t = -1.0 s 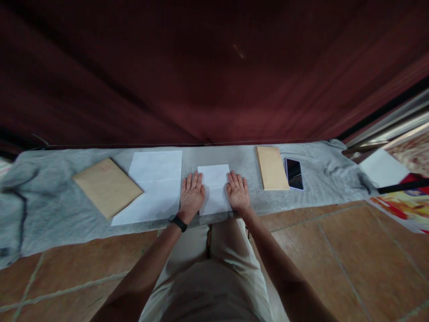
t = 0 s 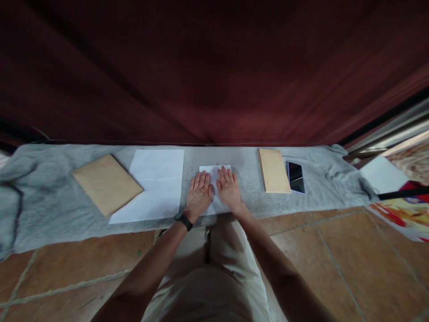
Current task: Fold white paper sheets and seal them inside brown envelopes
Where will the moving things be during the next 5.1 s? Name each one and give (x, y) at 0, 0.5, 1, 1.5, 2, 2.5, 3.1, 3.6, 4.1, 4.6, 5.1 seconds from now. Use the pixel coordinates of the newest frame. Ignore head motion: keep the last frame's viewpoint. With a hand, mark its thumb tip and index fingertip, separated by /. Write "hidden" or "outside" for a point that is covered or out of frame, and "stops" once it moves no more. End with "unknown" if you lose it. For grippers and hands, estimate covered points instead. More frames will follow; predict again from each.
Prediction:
small folded white paper sheet: (216, 189) (216, 189) (216, 189) (216, 189) (216, 189) (216, 189) (216, 189) (217, 189) (217, 190) (219, 164) (213, 187)
left hand: (210, 188)/(209, 175) (209, 188)/(208, 174) (209, 205)/(210, 190) (212, 215)/(214, 201) (212, 214)/(212, 200) (218, 206)/(216, 192) (209, 207)/(207, 192) (207, 204)/(207, 191) (204, 180)/(202, 179) (200, 158)/(197, 159) (193, 201)/(199, 200)
right hand: (218, 182)/(219, 172) (224, 180)/(225, 170) (229, 180)/(229, 170) (231, 188)/(231, 177) (234, 210)/(232, 198) (225, 211)/(224, 198) (226, 204)/(225, 192) (229, 197)/(229, 187) (234, 177)/(231, 177) (238, 159)/(239, 160) (235, 202)/(227, 196)

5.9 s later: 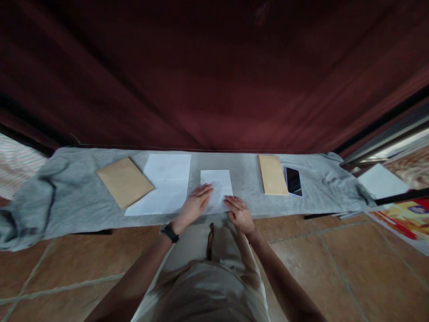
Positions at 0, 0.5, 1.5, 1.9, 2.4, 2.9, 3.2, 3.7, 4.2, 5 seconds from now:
small folded white paper sheet: (217, 191) (216, 191) (216, 190) (216, 193) (215, 187) (215, 184) stops
left hand: (208, 199)/(215, 193) (229, 188)/(231, 180) (208, 214)/(212, 205) (203, 208)/(206, 207) (201, 193)/(202, 195) (203, 182)/(201, 184) (203, 179)/(201, 180) (202, 176)/(200, 178) (202, 176)/(200, 177) (204, 180)/(204, 176)
right hand: (231, 211)/(222, 202) (229, 213)/(222, 202) (230, 211)/(222, 204) (231, 207)/(227, 205) (231, 193)/(230, 198) (230, 185)/(231, 187) (230, 181)/(231, 184) (229, 178)/(231, 180) (223, 181)/(223, 176) (216, 187)/(222, 176)

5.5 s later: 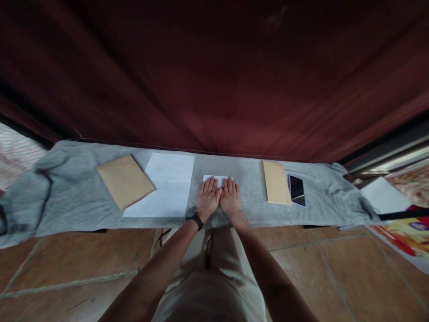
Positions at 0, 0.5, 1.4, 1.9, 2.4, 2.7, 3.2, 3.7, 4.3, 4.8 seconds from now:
small folded white paper sheet: (217, 186) (217, 186) (217, 186) (217, 186) (217, 186) (217, 186) (218, 186) (230, 177) (223, 191) (221, 190)
left hand: (218, 191)/(216, 180) (218, 192)/(212, 179) (221, 191)/(225, 181) (219, 191)/(218, 179) (211, 192)/(209, 180) (210, 195)/(210, 183) (213, 197)/(219, 192) (214, 189)/(208, 173) (210, 191)/(207, 189) (208, 186)/(210, 175)
right hand: (222, 191)/(225, 181) (227, 187)/(229, 178) (225, 190)/(226, 180) (224, 190)/(227, 180) (231, 191)/(233, 181) (237, 192)/(241, 182) (227, 199)/(227, 190) (232, 191)/(228, 186) (235, 196)/(236, 196) (233, 195)/(230, 187)

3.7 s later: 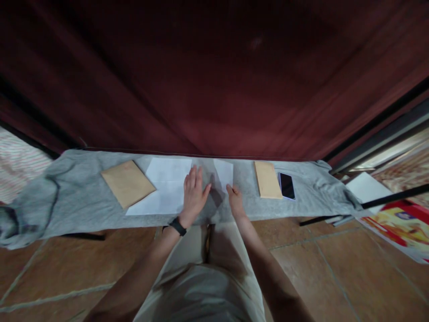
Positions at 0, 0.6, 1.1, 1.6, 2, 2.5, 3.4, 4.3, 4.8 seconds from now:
small folded white paper sheet: (225, 174) (219, 188) stops
left hand: (210, 185)/(204, 171) (207, 189)/(204, 187) (205, 185)/(207, 176) (219, 194)/(219, 184) (213, 194)/(210, 183) (212, 194)/(209, 182) (217, 210)/(212, 197) (216, 202)/(216, 191) (217, 206)/(217, 195)
right hand: (226, 186)/(223, 183) (230, 192)/(230, 192) (228, 192)/(225, 185) (220, 194)/(218, 185) (220, 193)/(222, 184) (227, 193)/(228, 184) (222, 197)/(224, 187) (223, 197)/(224, 188) (221, 207)/(220, 195)

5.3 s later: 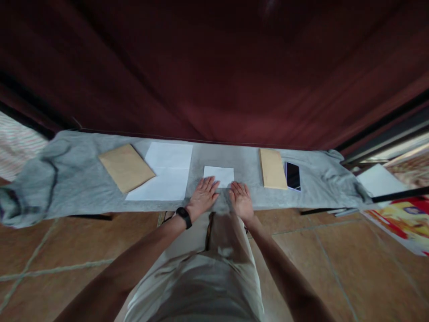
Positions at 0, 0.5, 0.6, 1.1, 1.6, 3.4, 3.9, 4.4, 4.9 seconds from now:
left hand: (217, 195)/(219, 183) (222, 183)/(221, 172) (222, 180)/(221, 169) (212, 180)/(208, 168) (208, 171)/(207, 168) (206, 173)/(208, 166) (224, 186)/(226, 176) (223, 189)/(225, 179) (223, 191)/(223, 178)
right hand: (230, 192)/(230, 184) (226, 187)/(225, 178) (225, 187)/(225, 178) (225, 186)/(224, 177) (225, 186)/(225, 177) (235, 182)/(233, 181) unknown

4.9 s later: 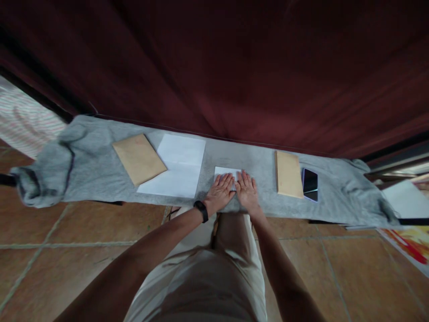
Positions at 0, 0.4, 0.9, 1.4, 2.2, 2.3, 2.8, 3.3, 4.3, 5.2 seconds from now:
small folded white paper sheet: (229, 179) (229, 179) (229, 179) (229, 179) (228, 178) (228, 178) (232, 179) (241, 171) (231, 181) (234, 179)
left hand: (234, 192)/(235, 179) (233, 193)/(231, 178) (232, 180)/(232, 169) (221, 181)/(216, 168) (218, 179)/(213, 167) (218, 179)/(214, 169) (223, 182)/(221, 174) (226, 178)/(224, 175) (233, 195)/(236, 182) (236, 206)/(237, 188)
right hand: (236, 184)/(238, 174) (237, 185)/(240, 174) (237, 184)/(240, 173) (237, 184)/(240, 173) (237, 184)/(240, 173) (237, 184)/(240, 174) (234, 191)/(232, 178) (247, 180)/(241, 175) (242, 185)/(245, 188) (245, 189)/(245, 190)

